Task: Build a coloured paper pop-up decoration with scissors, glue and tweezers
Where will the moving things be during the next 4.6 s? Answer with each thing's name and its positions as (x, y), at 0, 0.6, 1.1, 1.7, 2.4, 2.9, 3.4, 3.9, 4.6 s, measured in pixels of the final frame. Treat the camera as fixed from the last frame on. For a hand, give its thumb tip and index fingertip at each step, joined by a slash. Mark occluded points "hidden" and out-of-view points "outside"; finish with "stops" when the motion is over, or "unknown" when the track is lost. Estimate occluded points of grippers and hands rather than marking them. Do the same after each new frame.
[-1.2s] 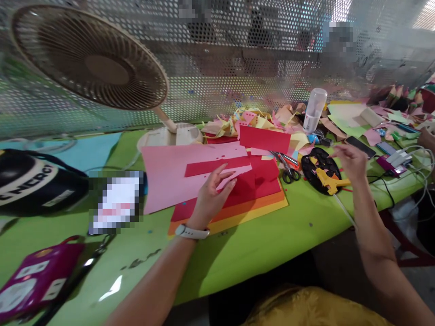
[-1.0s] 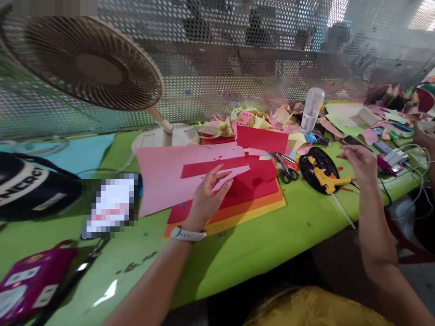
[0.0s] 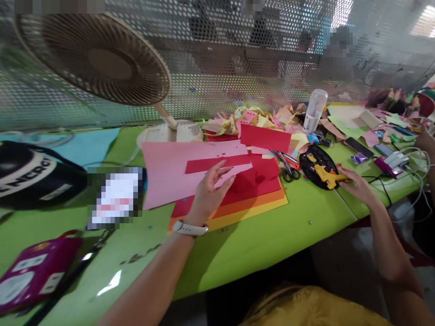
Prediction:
red paper rectangle: (265, 139) (265, 139) (265, 139) (265, 139) (265, 139) (258, 150) stops
red car-shaped paper cutout: (257, 177) (257, 177) (257, 177) (257, 177) (252, 185) (250, 186) (245, 184) (250, 191) (248, 190)
left hand: (235, 178)/(226, 160) (223, 169)/(225, 163) (238, 180)/(237, 182) (234, 185)/(233, 187) (226, 194)/(226, 192) (227, 192)/(227, 191) (226, 192)/(224, 193) (226, 194)/(223, 196) (224, 202)/(223, 191)
right hand: (341, 183)/(337, 171) (279, 167)/(274, 162) (297, 175)/(294, 171) (313, 162)/(310, 162) (277, 156)/(277, 154) (275, 162)/(273, 160) (260, 181)/(257, 175) (266, 172)/(263, 163) (331, 183)/(336, 179)

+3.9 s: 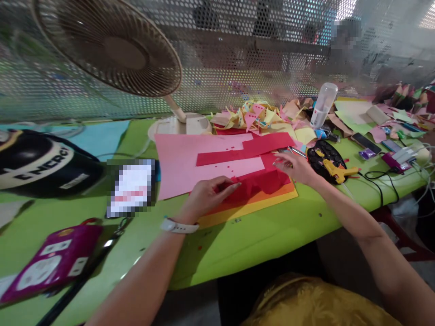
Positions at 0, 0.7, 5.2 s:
left hand: (238, 185)/(234, 188) (236, 193)/(234, 183) (226, 189)/(234, 187)
right hand: (276, 165)/(273, 157) (339, 177)/(344, 173) unknown

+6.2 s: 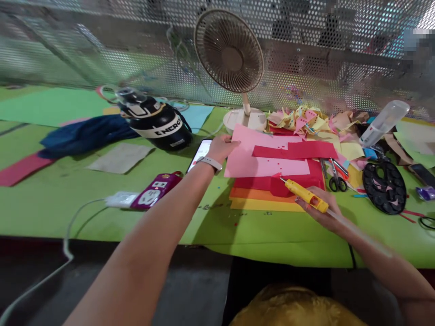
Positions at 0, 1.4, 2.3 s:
pink paper sheet: (262, 154) (264, 144) (269, 124)
narrow red paper strip: (275, 153) (277, 149) (283, 129)
yellow hot glue gun: (307, 196) (301, 206) (298, 210)
left hand: (242, 145)/(238, 139) (244, 145)/(242, 143) (245, 134)/(243, 130)
right hand: (299, 201)/(302, 203) (296, 215)/(295, 206) (296, 216)/(293, 212)

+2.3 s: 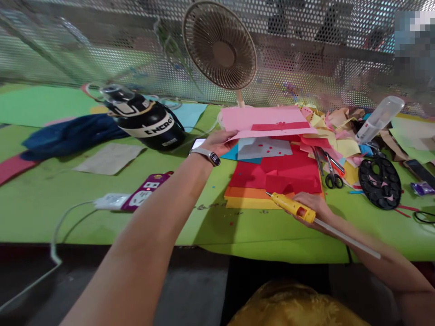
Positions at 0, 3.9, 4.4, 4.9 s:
pink paper sheet: (264, 121) (245, 143) (251, 151) (238, 136)
narrow red paper strip: (279, 127) (264, 144) (268, 153) (263, 137)
yellow hot glue gun: (294, 207) hidden (289, 217) (289, 219)
left hand: (240, 132)/(237, 127) (227, 147)/(227, 146) (238, 160)/(236, 152) (226, 154)/(225, 147)

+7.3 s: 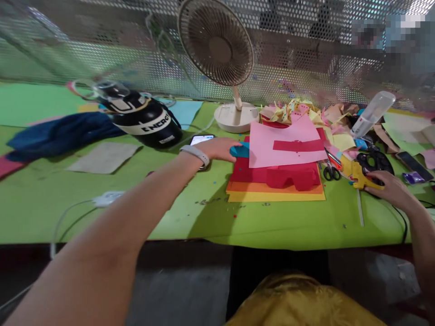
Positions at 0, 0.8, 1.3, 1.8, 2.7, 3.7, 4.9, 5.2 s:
red car-shaped paper cutout: (291, 177) (288, 178) (300, 167) (322, 155) (331, 158) stops
blue paper strip: (240, 150) (234, 128) (258, 131) (267, 169) (281, 169) stops
left hand: (237, 157)/(242, 151) (223, 137)/(217, 144) (239, 136)/(241, 136) (269, 178)/(273, 183) (273, 178)/(276, 180) (262, 177)/(255, 181) (292, 206)/(291, 174) unknown
right hand: (364, 186)/(365, 176) (303, 177)/(309, 175) (319, 170)/(317, 169) (324, 166)/(323, 155) (296, 178)/(295, 180) (296, 178)/(298, 180) (299, 177)/(302, 180) (300, 179)/(303, 179)

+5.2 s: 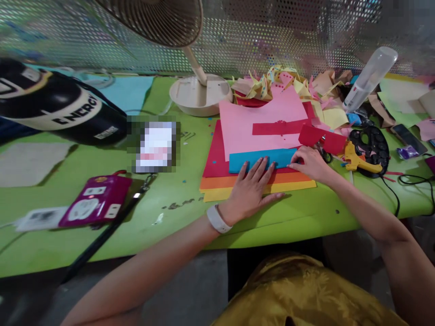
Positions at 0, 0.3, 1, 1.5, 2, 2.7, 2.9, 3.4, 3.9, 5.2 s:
right hand: (288, 165)/(292, 165) (290, 163)/(295, 165) (272, 187)/(274, 162) (279, 188)/(285, 159) (281, 179)/(295, 151) (277, 197)/(277, 166) (279, 198)/(278, 166) (280, 201)/(278, 166) (279, 202)/(278, 165) (281, 163)/(283, 166)

